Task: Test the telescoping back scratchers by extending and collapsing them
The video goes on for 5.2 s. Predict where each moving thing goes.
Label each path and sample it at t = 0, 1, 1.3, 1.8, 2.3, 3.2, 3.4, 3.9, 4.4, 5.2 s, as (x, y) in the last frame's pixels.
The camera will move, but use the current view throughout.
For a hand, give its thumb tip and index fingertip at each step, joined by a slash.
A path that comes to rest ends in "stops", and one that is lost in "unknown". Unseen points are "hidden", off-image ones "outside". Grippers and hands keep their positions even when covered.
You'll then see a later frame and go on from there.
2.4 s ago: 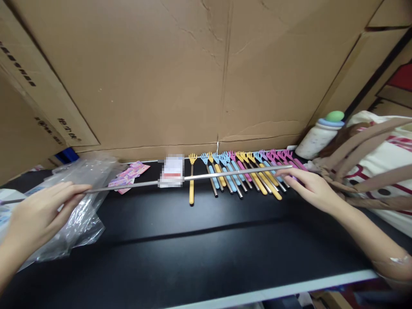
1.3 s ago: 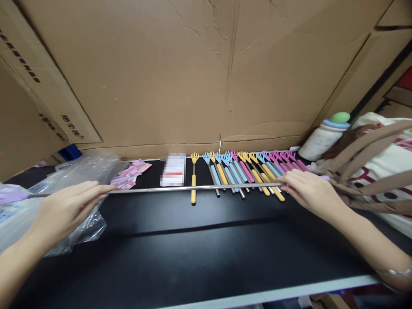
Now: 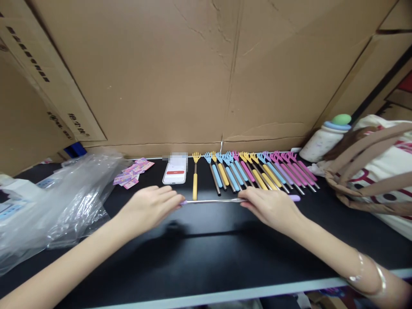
purple telescoping back scratcher: (222, 201) (208, 200) (205, 197) (210, 169) (206, 166) (201, 173) (201, 173) (202, 176) stops
blue-claw telescoping back scratcher: (213, 175) (213, 175) (213, 175) (213, 175) (213, 175) (213, 175) (213, 175) (213, 175) (213, 175) (211, 187)
blue handle sleeve: (217, 176) (217, 176) (217, 176) (217, 176) (217, 176) (217, 176) (217, 176) (217, 176) (217, 176) (215, 187)
left hand: (180, 203)/(179, 202) (190, 200)/(185, 201) (190, 198)/(187, 195) (171, 181)/(179, 176) (183, 205)/(200, 199) (189, 206)/(200, 199) stops
right hand: (242, 200)/(242, 199) (222, 203)/(229, 202) (222, 202)/(220, 198) (231, 187)/(223, 185) (214, 180)/(209, 172) (203, 185)/(203, 184) (201, 185)/(203, 187) (220, 186)/(215, 181) (220, 193)/(214, 183) (219, 214)/(214, 204)

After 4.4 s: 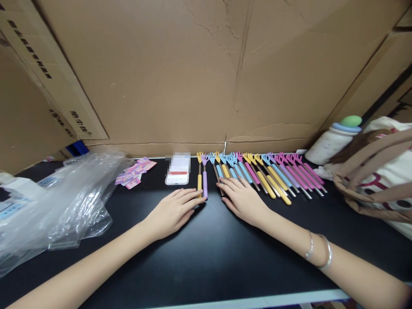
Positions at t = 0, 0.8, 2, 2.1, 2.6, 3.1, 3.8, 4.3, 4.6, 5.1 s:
blue-claw telescoping back scratcher: (217, 175) (217, 190) (231, 232) (232, 237) (202, 227) (183, 214) (184, 207) (176, 198) stops
blue handle sleeve: (220, 172) (221, 190) (258, 230) (262, 234) (218, 206) (229, 201) (232, 196) stops
left hand: (192, 210)/(206, 200) (192, 212)/(206, 201) (199, 224)/(206, 224) (203, 232)/(210, 229) (198, 226)/(205, 225) (180, 213)/(191, 212) (191, 209)/(190, 207) (187, 197)/(187, 194) stops
right hand: (224, 196)/(218, 185) (223, 218)/(218, 207) unknown

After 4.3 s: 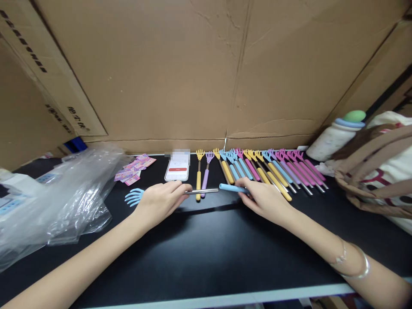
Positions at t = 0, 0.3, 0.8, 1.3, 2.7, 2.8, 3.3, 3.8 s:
blue-claw telescoping back scratcher: (175, 194) (176, 194) (177, 194) (179, 198) (186, 210) (187, 210) (199, 196) (201, 203)
blue handle sleeve: (236, 189) (236, 191) (235, 191) (235, 194) (223, 209) (223, 209) (233, 195) (234, 203)
left hand: (186, 193)/(187, 190) (186, 194)/(186, 191) (186, 194)/(186, 191) (188, 199)/(188, 195) (201, 211)/(197, 212) (202, 211)/(198, 211) (188, 197)/(182, 197) (190, 202)/(186, 203)
right hand: (242, 193)/(238, 188) (242, 195)/(238, 190) (242, 194)/(236, 191) (241, 195)/(236, 193) (223, 212)/(223, 210) (223, 213)/(223, 211) (234, 197)/(232, 195) (234, 203)/(232, 204)

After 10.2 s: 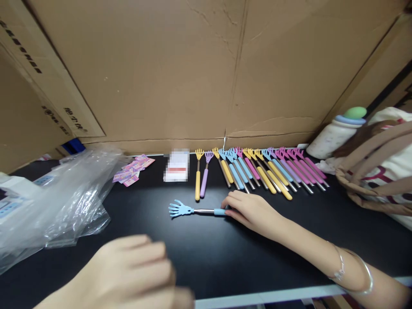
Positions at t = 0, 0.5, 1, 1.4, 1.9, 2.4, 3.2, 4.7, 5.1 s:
blue-claw telescoping back scratcher: (203, 211) (202, 210) (201, 210) (202, 209) (200, 204) (201, 204) (206, 201) stops
blue handle sleeve: (230, 212) (231, 209) (230, 208) (231, 210) (230, 205) (230, 203) (232, 204) stops
left hand: (162, 269)/(173, 261) (186, 212)/(184, 208) (185, 211)/(186, 208) (185, 210)/(188, 206) (186, 207)/(189, 203) (187, 208)/(188, 203) (196, 201)/(196, 198) (194, 207)/(193, 205) (192, 204)/(193, 200)
right hand: (227, 211)/(226, 210) (226, 210)/(226, 208) (226, 212)/(224, 208) (226, 212)/(225, 209) (227, 209)/(225, 205) (226, 206)/(224, 202) (218, 203)/(218, 206) (221, 204)/(217, 202) (219, 206)/(218, 202)

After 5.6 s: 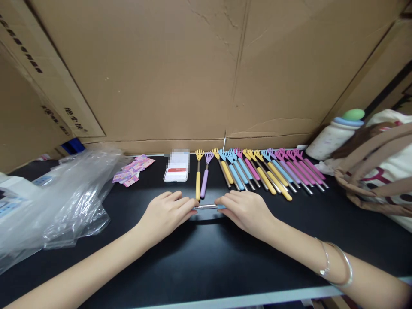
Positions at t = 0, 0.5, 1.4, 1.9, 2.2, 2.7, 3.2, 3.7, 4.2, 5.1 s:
blue-claw telescoping back scratcher: (205, 207) (205, 206) (207, 216) (203, 205) (204, 211) (204, 207) (205, 207) (206, 217) (205, 201) (210, 184)
blue handle sleeve: (234, 207) (234, 207) (235, 219) (231, 204) (232, 211) (231, 205) (232, 207) (233, 217) (238, 202) (265, 182)
left hand: (194, 207)/(192, 206) (194, 208)/(193, 206) (196, 212)/(195, 210) (190, 207)/(189, 203) (193, 212)/(192, 207) (193, 211)/(192, 206) (192, 208)/(194, 203) (198, 216)/(195, 213) (190, 202)/(185, 201) (173, 187)/(169, 184)
right hand: (221, 206)/(220, 205) (219, 208)/(218, 204) (223, 218)/(223, 228) (222, 208)/(224, 204) (223, 213)/(224, 222) (221, 210)/(219, 204) (220, 209)/(219, 206) (218, 216)/(217, 214) (221, 203)/(226, 203) (246, 182)/(252, 181)

